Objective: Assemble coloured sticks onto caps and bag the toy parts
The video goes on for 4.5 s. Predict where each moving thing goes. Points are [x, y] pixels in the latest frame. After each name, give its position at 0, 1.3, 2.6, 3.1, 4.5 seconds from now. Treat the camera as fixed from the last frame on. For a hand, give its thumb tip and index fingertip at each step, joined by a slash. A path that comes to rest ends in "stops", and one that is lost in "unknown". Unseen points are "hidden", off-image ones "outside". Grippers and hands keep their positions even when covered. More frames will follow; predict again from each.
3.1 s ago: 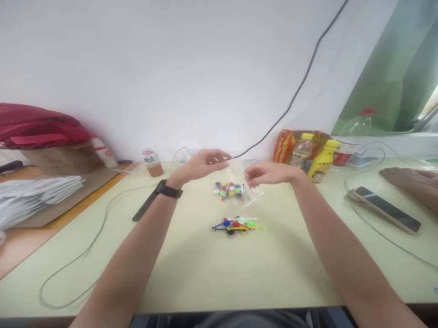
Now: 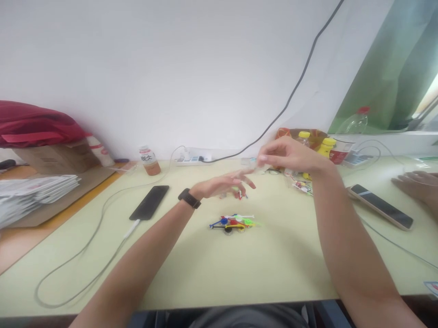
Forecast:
clear plastic zip bag: [241, 176] [230, 186] [224, 183] [216, 180] [226, 177]
white stick with cap: [240, 218] [240, 218] [240, 218] [241, 218] [246, 160]
left hand: [243, 183]/[258, 173] [242, 193]/[260, 182] [219, 193]/[232, 174] [211, 193]/[222, 171] [221, 181]/[236, 171]
right hand: [259, 160]/[260, 168] [286, 213]/[235, 190] [264, 180]/[258, 181] [252, 222]/[250, 218] [256, 156]/[251, 157]

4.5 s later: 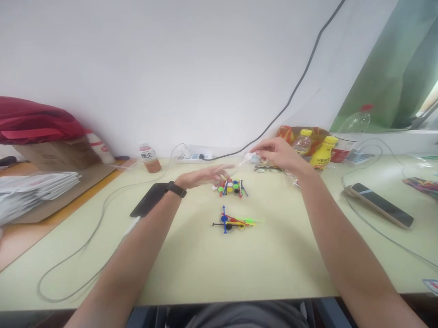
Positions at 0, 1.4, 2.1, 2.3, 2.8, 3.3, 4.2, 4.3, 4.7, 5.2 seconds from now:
clear plastic zip bag: [226, 175] [224, 176] [221, 177] [222, 177] [222, 178] [222, 177] [230, 177] [232, 177] [235, 175] [235, 174]
white stick with cap: [246, 158] [221, 177] [217, 180] [218, 180] [218, 180] [218, 180] hidden hidden hidden hidden
green stick with cap: [249, 221] [249, 221] [246, 216] [246, 215] [246, 216] [244, 212] [254, 167] [248, 168] [242, 171] [235, 172]
left hand: [221, 179]/[236, 169] [218, 171]/[235, 166] [219, 170]/[234, 168] [219, 171]/[234, 169] [220, 172]/[234, 169] [220, 172]/[234, 170] [225, 182]/[239, 174] [227, 183]/[241, 174] [229, 179]/[242, 173] [229, 177]/[242, 172]
right hand: [256, 154]/[251, 155] [254, 196]/[256, 195] [259, 220]/[255, 215] [257, 226]/[257, 216] [250, 225]/[254, 214] [254, 214]/[252, 211] [258, 165]/[261, 167] [254, 166]/[257, 169] [248, 167]/[250, 163] [245, 164]/[246, 162]

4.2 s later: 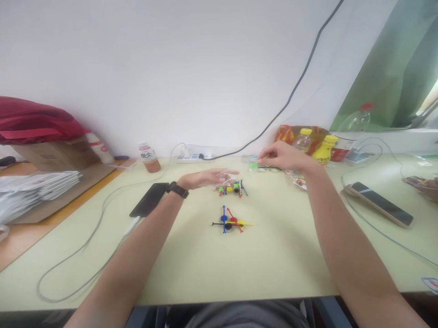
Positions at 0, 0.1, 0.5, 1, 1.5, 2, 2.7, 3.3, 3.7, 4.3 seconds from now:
clear plastic zip bag: [229, 177] [232, 177] [235, 175] [234, 174] [233, 170] [235, 170] [216, 156] [211, 178] [218, 182] [222, 187]
green stick with cap: [253, 166] [248, 168] [241, 170] [234, 172] [229, 177] [233, 179] [211, 176] [206, 187] [213, 191] [219, 200]
blue stick with cap: [224, 218] [224, 218] [224, 218] [224, 218] [224, 218] [224, 218] [224, 218] [223, 218] [220, 212] [229, 161]
left hand: [225, 181]/[238, 174] [227, 182]/[240, 174] [229, 179]/[242, 172] [228, 177]/[242, 171] [227, 175]/[241, 167] [232, 163]/[246, 176] [213, 164]/[216, 168] [220, 190]/[218, 184] [224, 196]/[223, 192] [231, 206]/[227, 200]
right hand: [258, 164]/[261, 167] [253, 166]/[256, 169] [248, 166]/[249, 162] [244, 164]/[245, 161] [246, 149]/[242, 164] [248, 159]/[252, 161] [246, 177]/[243, 181] [227, 218]/[225, 222] [228, 213]/[228, 215] [240, 162]/[238, 164]

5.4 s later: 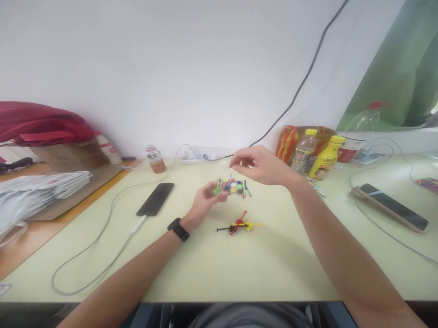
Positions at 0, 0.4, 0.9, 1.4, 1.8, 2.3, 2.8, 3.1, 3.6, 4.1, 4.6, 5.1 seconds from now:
clear plastic zip bag: [224, 184] [220, 186] [224, 189] [226, 192] [228, 192] [228, 193] [228, 193] [228, 193] [222, 196] [228, 189] [230, 189] [231, 189]
green stick with cap: [217, 191] [215, 196] [218, 199] [220, 202] [222, 203] [222, 202] [222, 202] [222, 203] [220, 201] [222, 200] [223, 197] [224, 197]
blue stick with cap: [225, 191] [223, 193] [225, 196] [228, 199] [229, 200] [229, 200] [229, 200] [229, 201] hidden hidden hidden hidden
red stick with cap: [240, 222] [240, 223] [242, 219] [241, 183] [231, 160] [231, 175] [235, 185] [234, 193] [231, 191] [228, 189] [232, 188] [234, 187]
yellow stick with cap: [249, 226] [249, 226] [252, 222] [239, 190] [226, 165] [227, 180] [234, 189] stops
left hand: [229, 196]/[228, 188] [230, 200]/[229, 189] [233, 209]/[231, 193] [234, 210]/[234, 193] [235, 213]/[236, 198] [235, 211]/[236, 198] [234, 210]/[234, 200] [234, 211]/[236, 197] [232, 206]/[232, 197] [232, 206]/[235, 197] [229, 209]/[231, 194] [233, 213]/[232, 193]
right hand: [240, 169]/[235, 173] [246, 215]/[235, 218] [243, 225]/[243, 222] [239, 181]/[242, 181] [228, 159]/[233, 161] [231, 174]/[234, 175] [236, 182]/[237, 183] [236, 182]/[238, 185] [234, 203]/[233, 208] [243, 225]/[237, 224] [237, 226]/[229, 225] [234, 229]/[228, 230]

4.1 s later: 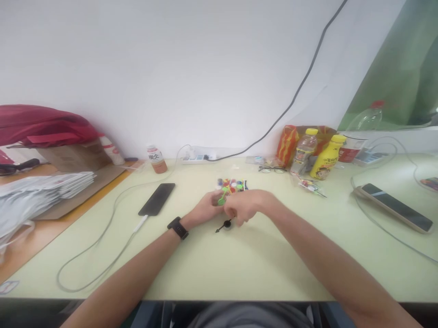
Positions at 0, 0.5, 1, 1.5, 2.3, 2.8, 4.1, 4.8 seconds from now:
clear plastic zip bag: [227, 190] [230, 189] [231, 189] [232, 193] [233, 197] [232, 198] [233, 196] [240, 198]
red stick with cap: [227, 190] [232, 188] [234, 187] [236, 192] [239, 196] [239, 196] [231, 190] [240, 202]
yellow stick with cap: [232, 189] [231, 191] [231, 190] [234, 193] [237, 196] [234, 193] [234, 190] [240, 202]
black stick with cap: [227, 223] [226, 225] [225, 227] [225, 239] [231, 186] [235, 178] [224, 191] hidden
right hand: [242, 225]/[236, 224] [237, 226]/[229, 225] [233, 228]/[227, 229] [235, 243]/[228, 242] [247, 180]/[243, 185] [248, 171]/[250, 177] [242, 208]/[249, 217] [249, 199]/[248, 196]

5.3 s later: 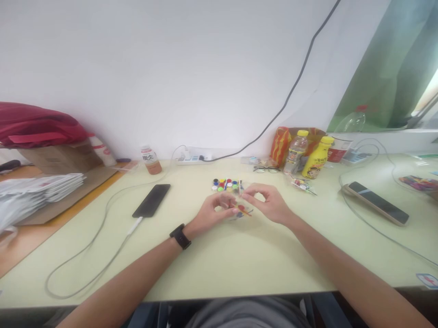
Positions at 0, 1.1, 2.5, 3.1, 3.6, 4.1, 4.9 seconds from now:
clear plastic zip bag: [237, 206] [236, 214] [232, 216] [232, 216] [230, 218] [231, 222] [234, 219]
green stick with cap: hidden [227, 220] [223, 225] [224, 225] [222, 226] [223, 229] [227, 229]
blue stick with cap: [239, 215] [238, 222] [232, 228] [233, 228] [231, 229] [232, 233] [236, 231]
red stick with cap: [241, 209] [242, 213] [236, 215] [236, 214] [235, 216] [237, 219] [239, 216]
yellow stick with cap: [242, 210] [241, 216] [236, 219] [236, 218] [234, 220] [236, 224] [239, 220]
left hand: [238, 211]/[236, 205] [238, 206]/[240, 205] [224, 194]/[225, 191] [223, 194]/[223, 192] [226, 193]/[228, 194] [230, 198]/[232, 198] [229, 197]/[230, 200]
right hand: [246, 194]/[244, 197] [241, 196]/[240, 200] [245, 193]/[241, 190] [247, 194]/[243, 196] [243, 199]/[239, 192] [238, 201]/[236, 203] [243, 195]/[241, 197]

